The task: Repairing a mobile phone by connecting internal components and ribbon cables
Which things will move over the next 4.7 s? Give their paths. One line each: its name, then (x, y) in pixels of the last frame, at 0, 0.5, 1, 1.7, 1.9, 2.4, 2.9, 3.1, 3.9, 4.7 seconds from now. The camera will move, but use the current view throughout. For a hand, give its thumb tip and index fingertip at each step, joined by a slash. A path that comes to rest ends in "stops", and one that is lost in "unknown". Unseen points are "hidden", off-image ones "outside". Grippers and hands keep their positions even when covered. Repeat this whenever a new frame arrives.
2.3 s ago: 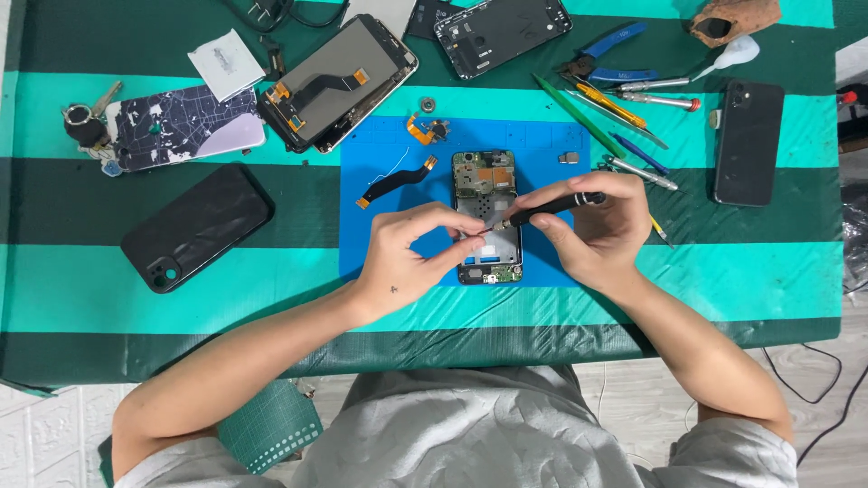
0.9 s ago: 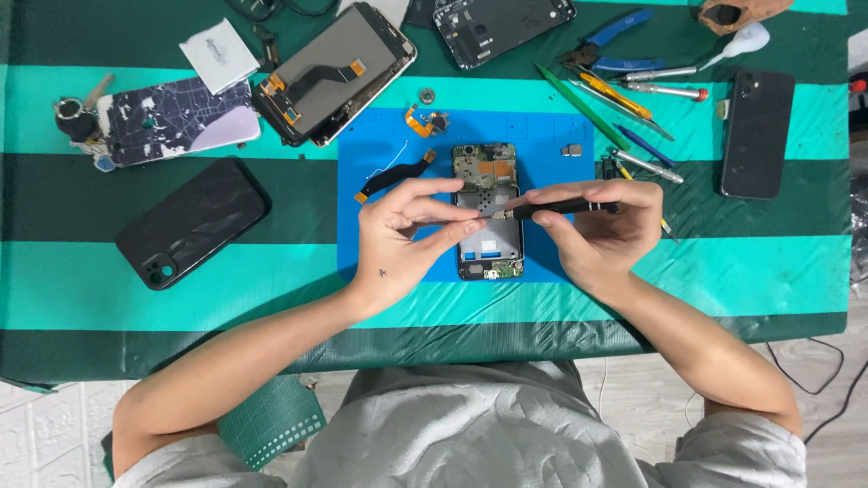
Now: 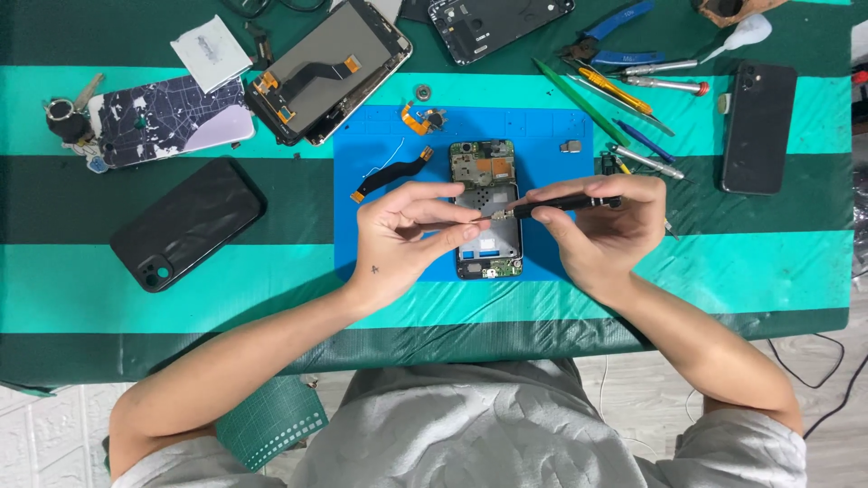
black precision screwdriver: (553, 206) (547, 207) (566, 214) (539, 252) (540, 253) (540, 257) stops
left hand: (481, 239)/(471, 193) (478, 231)/(472, 191) (469, 234)/(485, 215) (485, 277)/(475, 274) stops
right hand: (539, 206)/(595, 191) (525, 222)/(589, 171) (545, 224)/(598, 154) (508, 266)/(505, 254) (508, 267)/(504, 254) (507, 268)/(503, 263) (505, 269)/(500, 267) (506, 268)/(501, 269) (506, 268)/(500, 269) (502, 276)/(494, 264)

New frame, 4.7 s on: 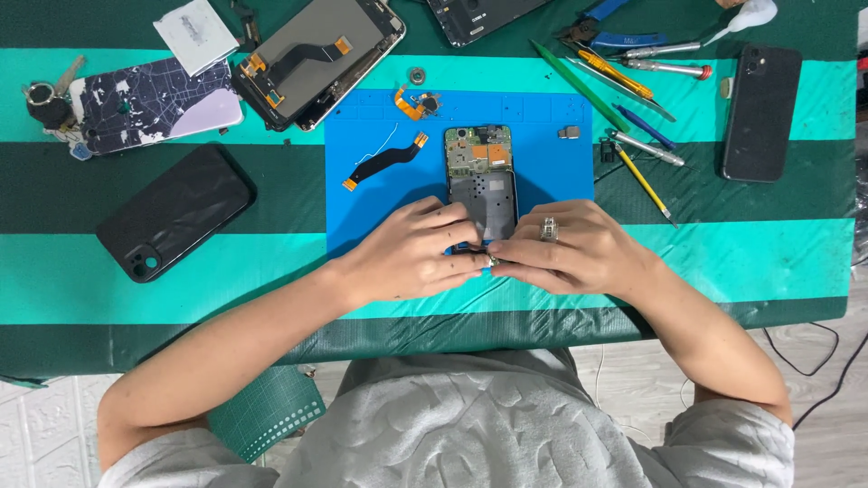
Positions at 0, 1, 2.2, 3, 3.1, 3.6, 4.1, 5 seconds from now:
right hand: (496, 264)/(487, 251) (508, 257)/(492, 249) (520, 251)/(531, 224) (509, 259)/(517, 242) (508, 258)/(517, 241) (507, 258)/(502, 246) (502, 256)/(493, 253) (502, 254)/(491, 255)

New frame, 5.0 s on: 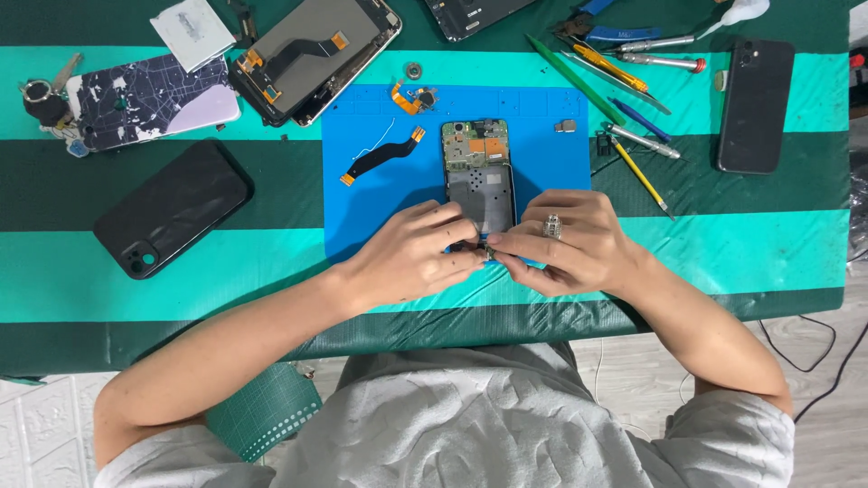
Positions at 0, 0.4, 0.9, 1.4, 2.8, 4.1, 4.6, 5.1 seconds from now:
left hand: (479, 253)/(455, 262) (478, 252)/(458, 263) (477, 253)/(464, 261) (478, 250)/(462, 260) (481, 253)/(462, 261) (487, 266)/(499, 253) (480, 266)/(487, 256) (481, 263)/(489, 253)
right hand: (499, 246)/(488, 247) (497, 257)/(484, 251) (509, 256)/(488, 257) (506, 259)/(488, 263) (498, 256)/(483, 255) (512, 280)/(480, 261) (503, 282)/(489, 255) (511, 280)/(476, 262)

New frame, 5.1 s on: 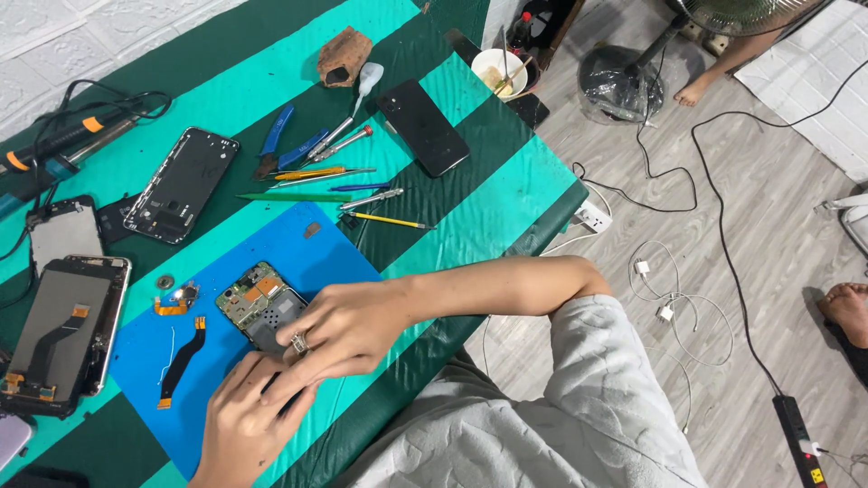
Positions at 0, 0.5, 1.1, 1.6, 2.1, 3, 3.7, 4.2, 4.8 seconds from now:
left hand: (312, 378)/(309, 367) (312, 377)/(305, 369) (313, 375)/(307, 363) (293, 379)/(294, 386) (299, 377)/(300, 384) stops
right hand: (317, 382)/(274, 396) (310, 383)/(271, 392) (321, 371)/(272, 395) (285, 373)/(279, 393) (286, 387)/(270, 394) (281, 373)/(268, 404) (281, 372)/(280, 398) (295, 368)/(280, 398) (284, 377)/(286, 392)

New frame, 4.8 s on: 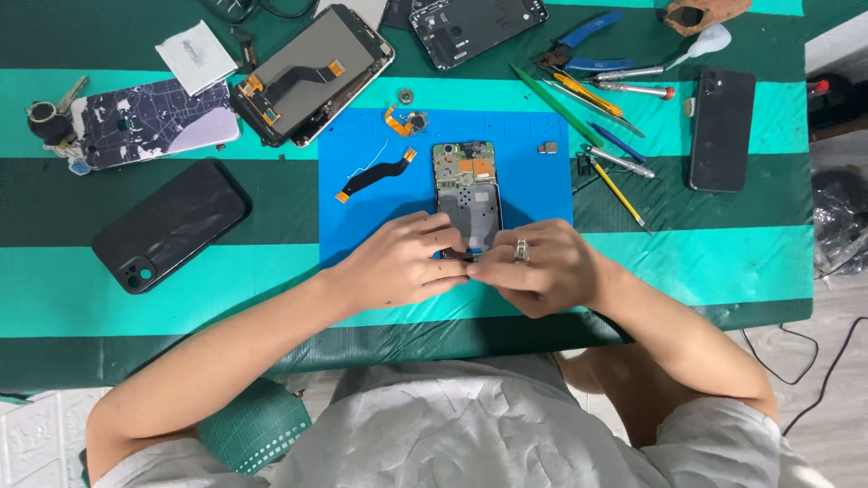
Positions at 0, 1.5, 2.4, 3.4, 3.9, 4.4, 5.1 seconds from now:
black precision screwdriver: (507, 256) (558, 129) (553, 131) (533, 193) (524, 200) stops
left hand: (471, 272)/(454, 274) (469, 272)/(464, 272) (468, 272)/(464, 272) (469, 219)/(470, 227) (471, 235)/(471, 236) (477, 222)/(480, 232) (470, 220)/(486, 229)
right hand: (489, 266)/(473, 277) (545, 128)/(566, 126) (541, 132)/(563, 129) (514, 206)/(532, 191) (510, 216)/(517, 188) (511, 207)/(518, 184) (514, 206)/(521, 184)

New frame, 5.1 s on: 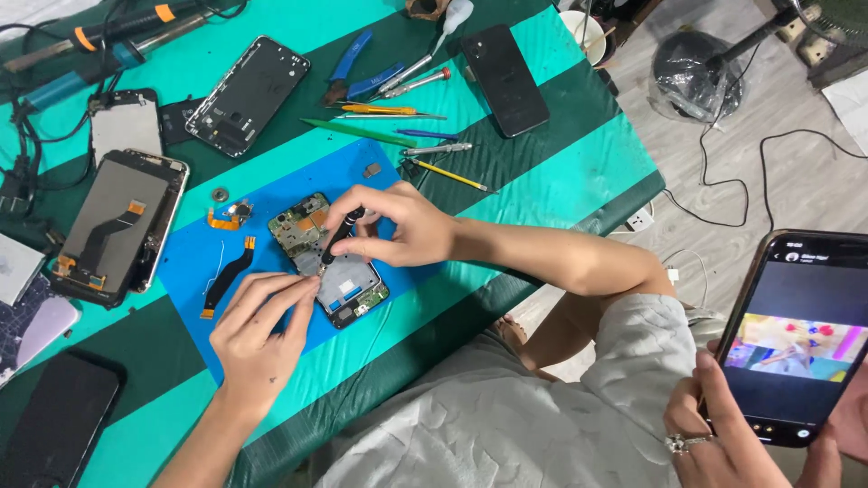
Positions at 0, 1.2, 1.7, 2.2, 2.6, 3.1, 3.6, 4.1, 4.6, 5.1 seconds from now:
black precision screwdriver: (340, 236) (338, 240) (341, 235) (341, 236) (340, 242) (339, 245) (342, 250) (327, 266) stops
left hand: (309, 278)/(321, 280) (310, 290)/(299, 276) (304, 291)/(292, 279) (305, 294)/(291, 275) (308, 292)/(292, 275) (306, 291)/(290, 276) (310, 292)/(298, 275) (309, 291)/(305, 279) (305, 290)/(298, 284) (297, 287)/(286, 283)
right hand: (333, 247)/(319, 230) (334, 258)/(324, 230) (337, 253)/(327, 224) (338, 253)/(329, 224) (338, 261)/(327, 234) (338, 264)/(326, 238) (331, 276)/(315, 243) (327, 279)/(302, 251) (323, 275)/(304, 240) (321, 270)/(300, 236)

